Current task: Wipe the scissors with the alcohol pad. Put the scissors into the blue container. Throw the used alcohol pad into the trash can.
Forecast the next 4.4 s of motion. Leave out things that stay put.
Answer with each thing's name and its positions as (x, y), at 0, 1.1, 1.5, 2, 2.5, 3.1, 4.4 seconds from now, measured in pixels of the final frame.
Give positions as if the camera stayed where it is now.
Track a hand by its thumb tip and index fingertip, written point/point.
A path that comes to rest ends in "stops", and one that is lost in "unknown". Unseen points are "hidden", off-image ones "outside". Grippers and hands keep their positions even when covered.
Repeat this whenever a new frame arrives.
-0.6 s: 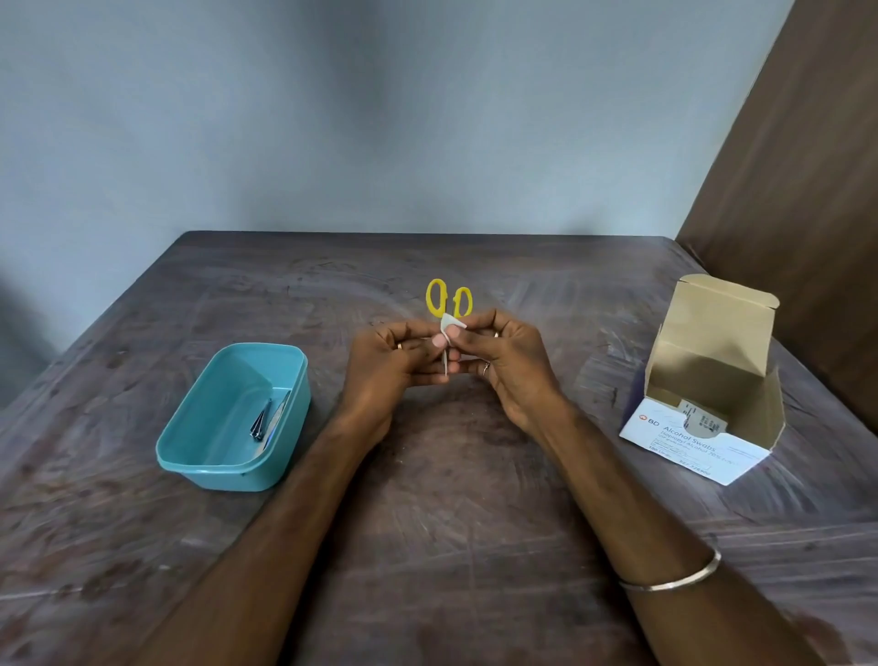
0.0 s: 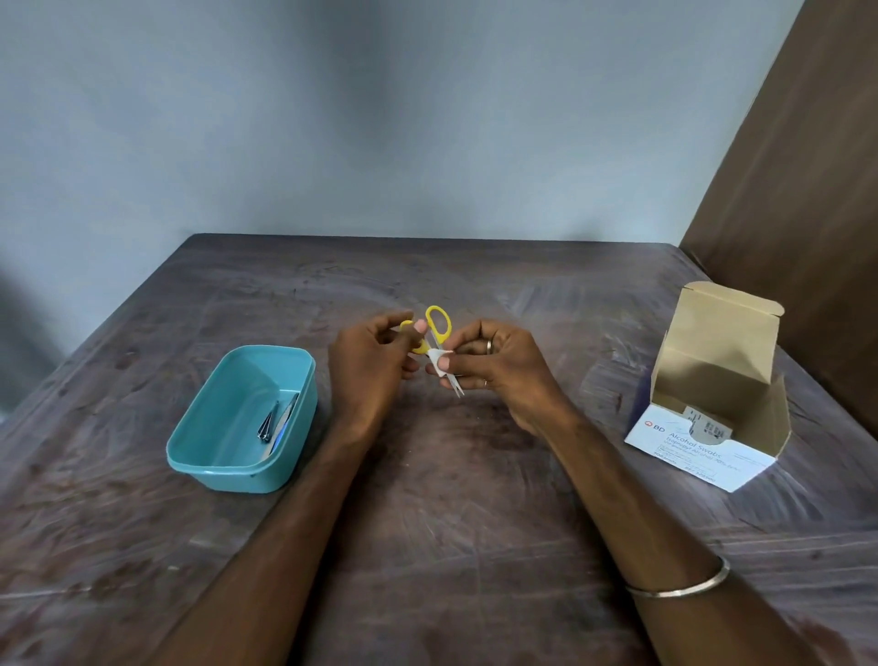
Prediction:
yellow-handled scissors: (432, 346) (419, 321) (308, 315) (274, 399) (276, 412) (276, 412) hidden
white alcohol pad: (439, 360) (454, 345) (455, 345) (449, 354) (436, 353) (615, 376) hidden
left hand: (417, 319)/(412, 310) (400, 303)/(392, 299) (303, 275)/(297, 264) (276, 370)/(279, 364) (273, 355)/(277, 351) (582, 354)/(569, 317) outside
right hand: (440, 366)/(449, 347) (453, 350)/(461, 343) (456, 346)/(462, 345) (452, 354)/(458, 355) (441, 355)/(442, 347) (616, 373)/(621, 371) outside

